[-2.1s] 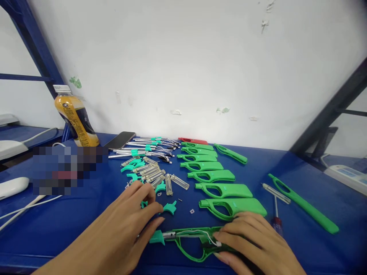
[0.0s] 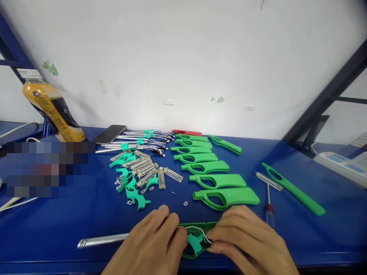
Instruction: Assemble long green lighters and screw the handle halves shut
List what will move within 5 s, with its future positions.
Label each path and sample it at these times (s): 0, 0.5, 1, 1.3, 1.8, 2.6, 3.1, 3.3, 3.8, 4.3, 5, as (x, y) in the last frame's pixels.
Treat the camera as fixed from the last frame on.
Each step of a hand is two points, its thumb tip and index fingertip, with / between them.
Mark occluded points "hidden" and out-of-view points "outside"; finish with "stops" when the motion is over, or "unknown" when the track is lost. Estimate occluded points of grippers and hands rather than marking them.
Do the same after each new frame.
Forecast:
open green lighter handle half: (209, 237) (210, 237) (213, 237) (213, 238) (211, 246) (211, 236) (213, 233) (213, 232) stops
metal nozzle tube with teal collar and wires: (115, 238) (116, 238) (118, 238) (118, 238) (117, 238) (119, 236) (124, 225) (125, 221) (130, 213) (134, 209) (136, 207)
teal plastic trigger: (195, 243) (197, 244) (198, 245) (198, 245) (197, 245) (200, 240) (200, 235) (199, 233) (199, 231) stops
left hand: (171, 233)/(182, 241) (182, 237)/(184, 239) (181, 241)/(185, 240) (178, 241)/(182, 245) (180, 240)/(183, 244) (172, 231)/(188, 231) (177, 225)/(191, 227) (175, 227)/(192, 226) (167, 220)/(193, 221) (168, 219)/(193, 221) (166, 217)/(194, 221)
right hand: (209, 243)/(209, 244) (214, 247)/(214, 248) (220, 226)/(215, 229) (214, 227)/(211, 234) (200, 227)/(201, 238) (219, 238)/(218, 233) (221, 244)/(217, 244) (218, 243)/(214, 244) (220, 243)/(214, 244) (220, 241)/(213, 241) (221, 239)/(212, 239)

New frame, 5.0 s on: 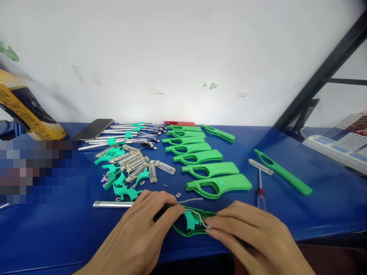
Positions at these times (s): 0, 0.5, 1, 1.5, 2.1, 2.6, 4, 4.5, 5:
left hand: (156, 212)/(186, 213) (154, 213)/(184, 211) (156, 211)/(184, 211) (157, 212)/(185, 210) (180, 220)/(188, 217) (177, 224)/(188, 218) (181, 225)/(186, 217) stops
right hand: (212, 229)/(205, 229) (215, 227)/(208, 227) (212, 228)/(207, 228) (212, 227)/(205, 229) (212, 226)/(204, 226) (212, 224)/(206, 231) (211, 231)/(207, 237) (214, 232)/(204, 228) (212, 232)/(203, 225)

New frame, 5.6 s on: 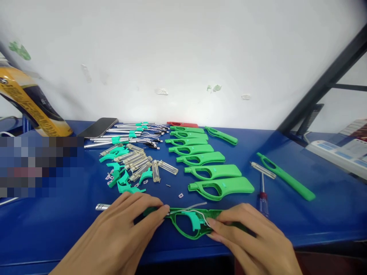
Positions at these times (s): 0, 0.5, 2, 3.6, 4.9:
metal nozzle tube with teal collar and wires: (106, 208) (107, 214) (101, 221) (138, 215) (138, 215)
clear lighter fuel tank: (156, 171) (156, 171) (156, 171) (156, 171) (157, 142)
left hand: (142, 217)/(170, 211) (135, 228)/(174, 211) (162, 214)/(167, 225) (132, 184)/(141, 185) (153, 186)/(169, 192)
right hand: (218, 227)/(208, 227) (217, 225)/(209, 227) (215, 212)/(202, 209) (185, 184)/(178, 181) (156, 148)/(163, 146)

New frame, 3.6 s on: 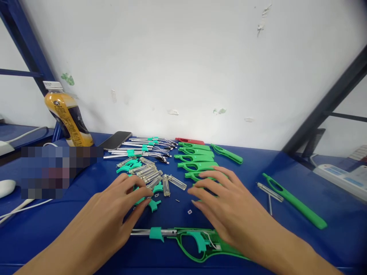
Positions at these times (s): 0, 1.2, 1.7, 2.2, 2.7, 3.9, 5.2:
clear lighter fuel tank: (166, 186) (171, 157) (181, 147) (190, 136) (184, 139) (183, 142) hidden
small metal valve lever: (190, 212) (190, 212) (185, 173) (180, 137) (175, 137) (176, 141) (170, 147)
left hand: (149, 195)/(155, 197) (164, 199)/(178, 207) (180, 203)/(186, 213) (182, 137)/(176, 139) (176, 134)/(172, 137) (178, 139)/(175, 139) (175, 140)/(171, 145)
right hand: (196, 199)/(188, 196) (169, 163)/(175, 161) unknown

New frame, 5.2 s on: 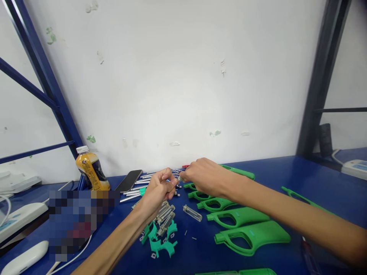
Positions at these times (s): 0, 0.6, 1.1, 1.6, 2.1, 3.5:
open green lighter handle half: (238, 272) (238, 272) outside outside stops
clear lighter fuel tank: hidden (198, 146) (206, 146) (267, 270) (259, 263) (254, 265)
small metal valve lever: (177, 180) (191, 146) (198, 145) (257, 264) (245, 260) (243, 262)
left hand: (180, 172)/(178, 177) (221, 235)/(219, 244) (227, 262)/outside (220, 261)/(234, 262) (224, 263)/(237, 266) (224, 264)/(238, 267)

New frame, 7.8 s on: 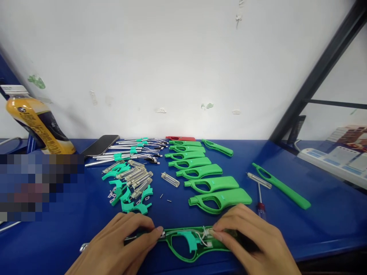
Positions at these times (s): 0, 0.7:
left hand: (140, 236)/(164, 233) (147, 234)/(170, 231)

